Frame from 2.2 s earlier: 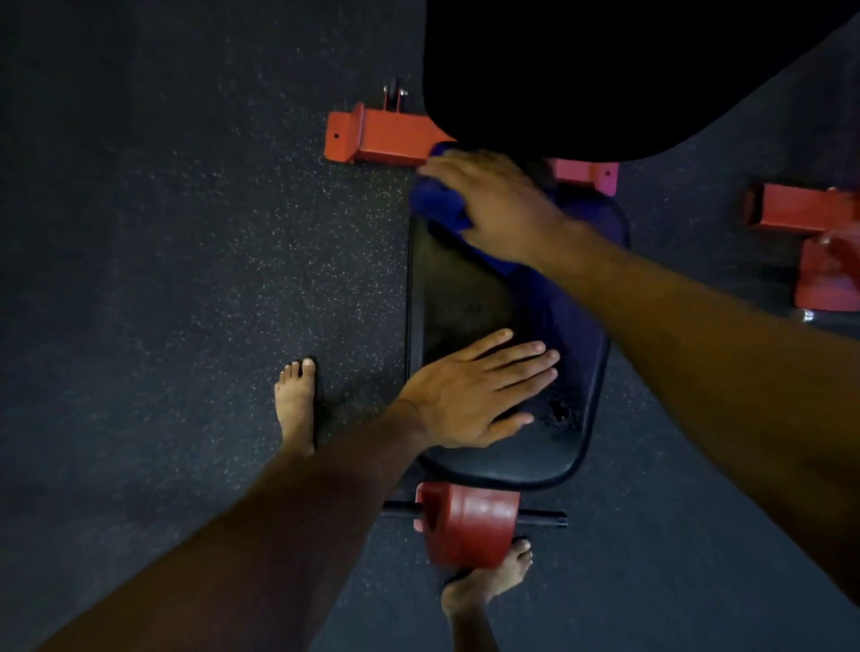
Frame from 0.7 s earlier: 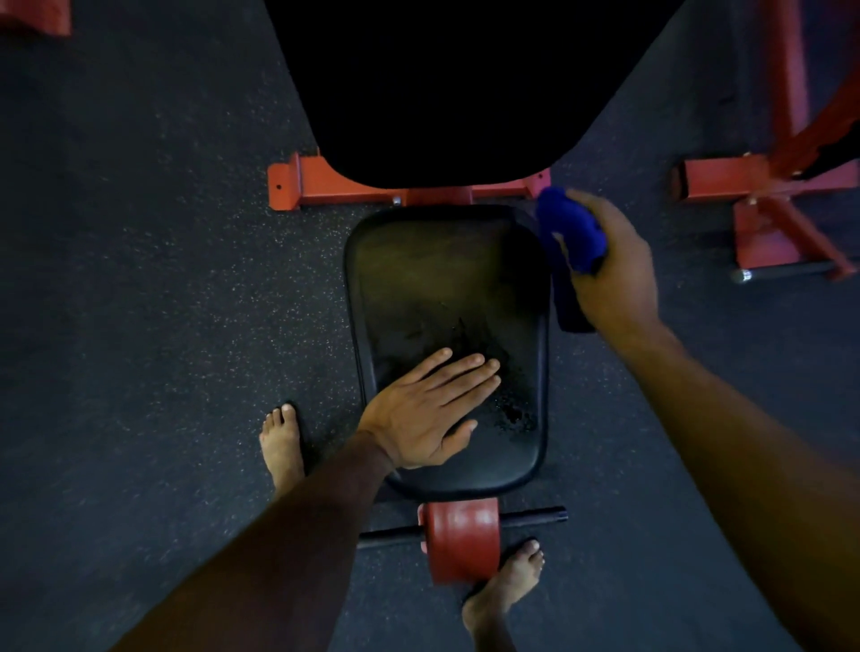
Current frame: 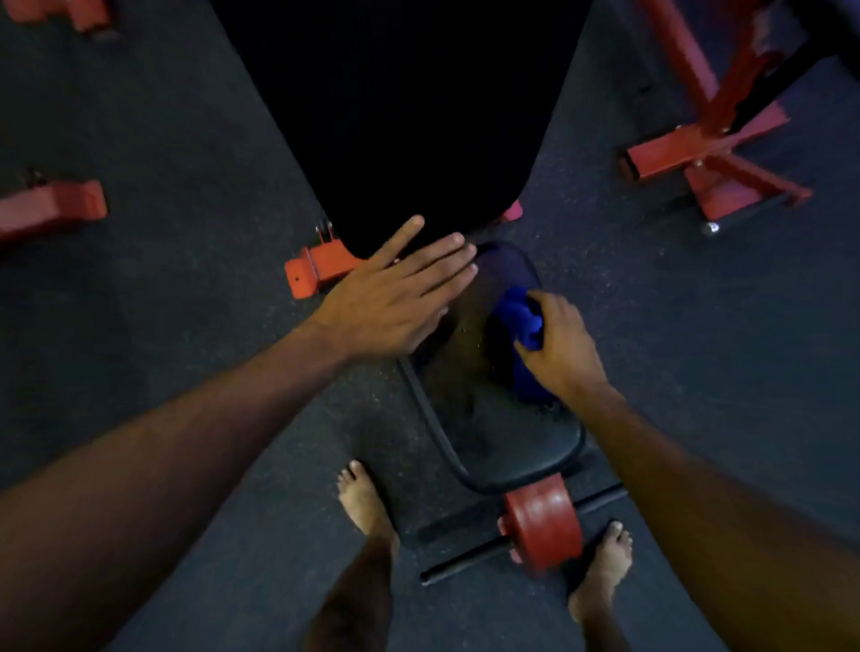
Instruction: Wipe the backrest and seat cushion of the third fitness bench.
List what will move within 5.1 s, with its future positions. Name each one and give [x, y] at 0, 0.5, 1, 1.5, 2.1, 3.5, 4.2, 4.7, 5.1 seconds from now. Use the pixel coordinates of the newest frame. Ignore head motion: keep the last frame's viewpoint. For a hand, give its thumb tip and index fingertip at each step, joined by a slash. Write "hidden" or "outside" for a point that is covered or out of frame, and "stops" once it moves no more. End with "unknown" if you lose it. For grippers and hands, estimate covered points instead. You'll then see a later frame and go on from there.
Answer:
blue microfiber cloth: [524, 336] [497, 291] [424, 328] [412, 308] [474, 286] [525, 377] [514, 446] [419, 518] outside
left hand: [439, 296]/[461, 251] [420, 191]/[456, 152] [430, 193]/[468, 153] [438, 182]/[467, 147] [448, 191]/[477, 152] [483, 321]/[509, 289] [482, 321]/[508, 287] [483, 328]/[508, 291] [465, 391]/[525, 342]
right hand: [518, 346]/[530, 299] [488, 289]/[515, 257] [433, 358]/[402, 303] [410, 350]/[394, 296] [460, 309]/[455, 258] [485, 378]/[533, 351] [494, 455]/[546, 423] [422, 531]/[457, 473] outside/[526, 592]

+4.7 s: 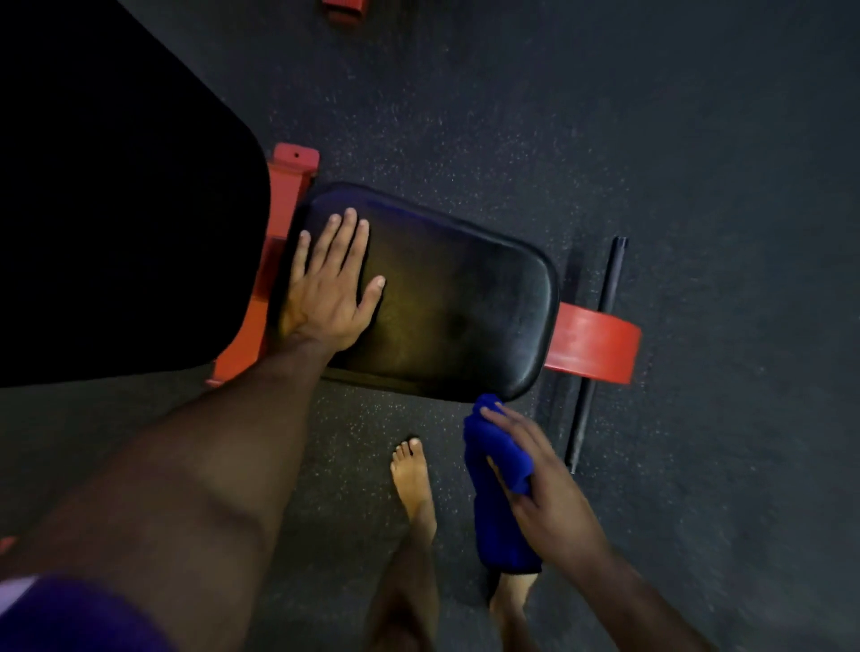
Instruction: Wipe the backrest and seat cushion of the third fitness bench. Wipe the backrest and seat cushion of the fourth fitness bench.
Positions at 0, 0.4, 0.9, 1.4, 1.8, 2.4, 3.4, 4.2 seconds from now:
blue microfiber cloth: [500, 481] [657, 630] hidden hidden hidden hidden hidden hidden
left hand: [375, 278]/[356, 226] [400, 363]/[394, 259] unknown
right hand: [515, 483]/[485, 416] [665, 610]/[633, 505] unknown

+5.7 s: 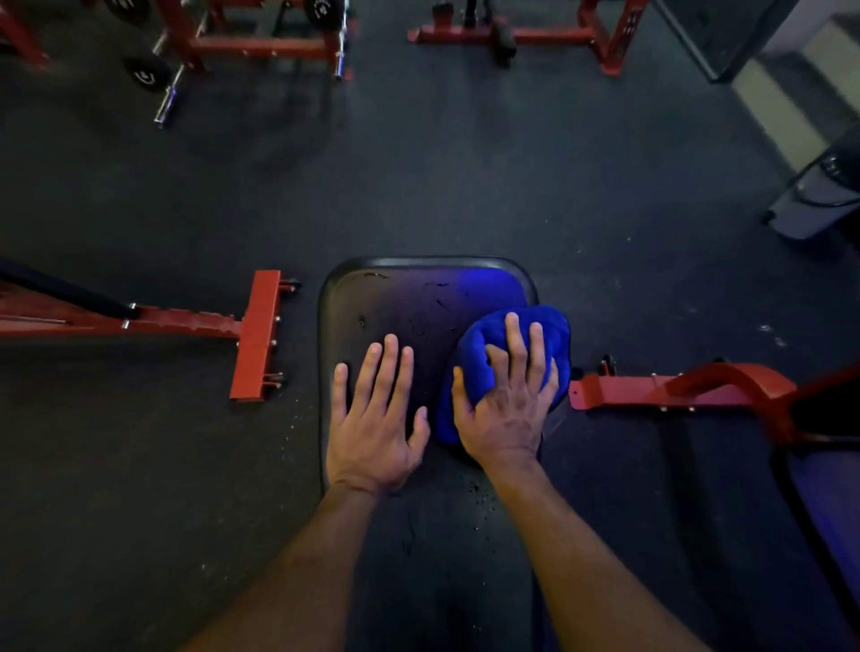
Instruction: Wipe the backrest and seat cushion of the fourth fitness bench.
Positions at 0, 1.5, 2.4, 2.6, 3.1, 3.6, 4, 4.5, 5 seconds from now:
blue microfiber cloth: [505, 370] [541, 323] [543, 456] [567, 413] [417, 251] [509, 257] [375, 254] [376, 260] [336, 274]
left hand: [417, 409]/[401, 348] [414, 412]/[400, 351] [412, 412]/[398, 351] [414, 412]/[398, 351] [414, 412]/[397, 351] [411, 414]/[398, 352] [409, 413]/[398, 352] [408, 416]/[397, 356] [416, 508]/[399, 452]
right hand: [460, 377]/[484, 355] [534, 322]/[531, 316] [535, 438]/[526, 453] [563, 397]/[567, 379] [377, 255]/[398, 260] [484, 255]/[488, 262] [350, 265]/[369, 264] [342, 272]/[376, 264] [305, 282]/[347, 268]

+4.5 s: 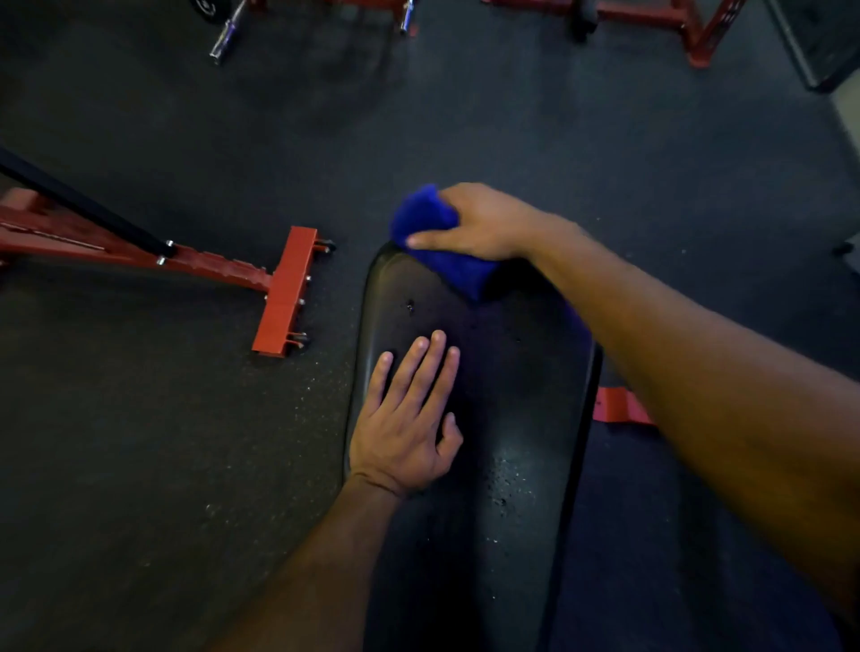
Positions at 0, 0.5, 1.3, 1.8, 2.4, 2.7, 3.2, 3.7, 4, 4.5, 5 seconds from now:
blue microfiber cloth: [441, 239] [395, 248] [355, 310] [350, 330] [347, 338] [372, 316] [542, 303] [547, 288] [429, 292] [566, 410] [533, 551]
left hand: [446, 413]/[445, 348] [437, 509]/[430, 449] [432, 506]/[425, 452] [432, 508]/[425, 454] [432, 510]/[426, 452] [433, 513]/[430, 450] [437, 513]/[431, 451] [435, 513]/[430, 449] [436, 513]/[430, 451] stops
right hand: [403, 248]/[439, 244] [360, 252]/[407, 244] [340, 348]/[358, 305] [333, 367]/[352, 326] [331, 386]/[351, 347] [342, 354]/[323, 303] [485, 330]/[473, 274] [510, 309]/[513, 250] [416, 352]/[390, 292] [545, 433]/[552, 376] [492, 579]/[501, 525]

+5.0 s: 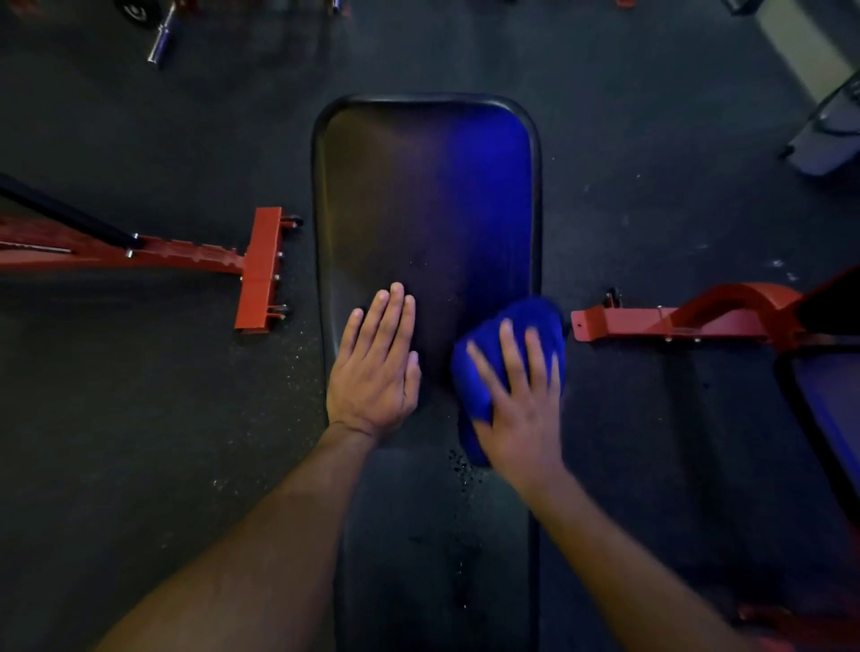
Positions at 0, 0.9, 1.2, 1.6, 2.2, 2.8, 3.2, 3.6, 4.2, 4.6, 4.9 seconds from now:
blue microfiber cloth: [508, 370] [505, 236] [505, 334] [585, 392] [534, 427] [538, 448] [561, 531] [545, 545] [550, 620] [546, 571] [540, 532]
left hand: [409, 350]/[398, 295] [409, 351]/[399, 295] [411, 351]/[400, 296] [414, 354]/[401, 296] [436, 375]/[416, 303] [438, 388]/[458, 340] [449, 393]/[467, 343] [498, 432]/[509, 377] [495, 431]/[504, 377] [493, 461]/[526, 424] [494, 470]/[529, 431]
right hand: [478, 409]/[474, 347] [462, 270]/[471, 208] [475, 366]/[477, 309] [572, 382]/[578, 361] [532, 412]/[537, 398] [533, 428]/[531, 426] [563, 528]/[563, 514] [547, 516]/[538, 510] [547, 585]/[535, 601] [552, 566]/[536, 578] [548, 520]/[532, 524]

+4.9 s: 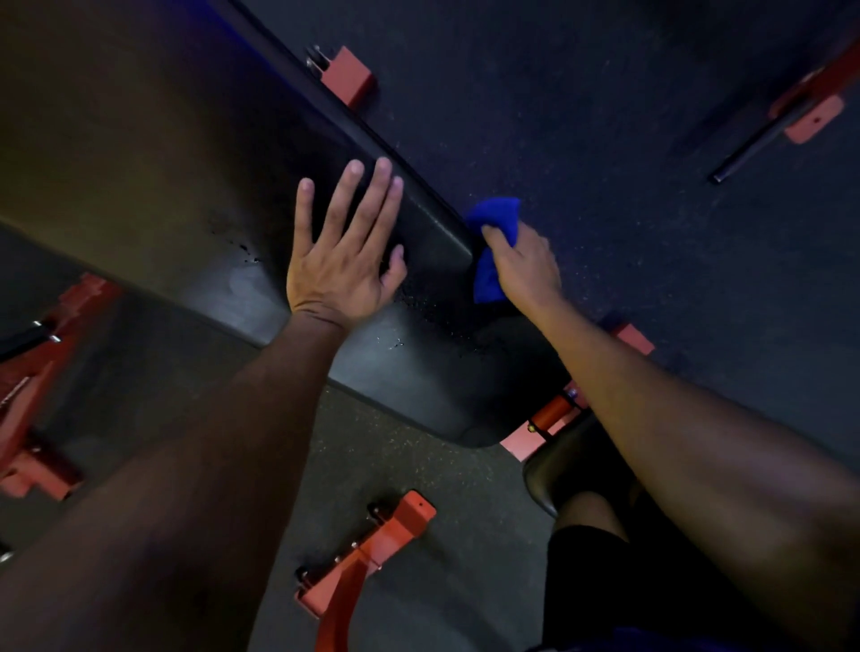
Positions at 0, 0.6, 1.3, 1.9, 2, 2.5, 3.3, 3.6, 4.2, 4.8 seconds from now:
blue microfiber cloth: [493, 245] [569, 308] [572, 306] [575, 313] [576, 310] [403, 109] outside outside [110, 286] [161, 313]
left hand: [393, 242]/[384, 176] [388, 238]/[387, 177] [389, 241]/[383, 175] [388, 241]/[382, 176] [387, 239]/[381, 175] [349, 253]/[305, 212] [365, 311]/[306, 291] [367, 312]/[309, 292] [378, 328]/[324, 309] [376, 328]/[324, 313]
right hand: [490, 229]/[484, 244] [560, 296]/[554, 311] [572, 298]/[570, 308] [575, 297]/[578, 304] [573, 295]/[578, 305] [352, 72]/[351, 40] [45, 257]/outside [47, 261]/outside [168, 341]/[145, 298] [200, 357]/[181, 307]

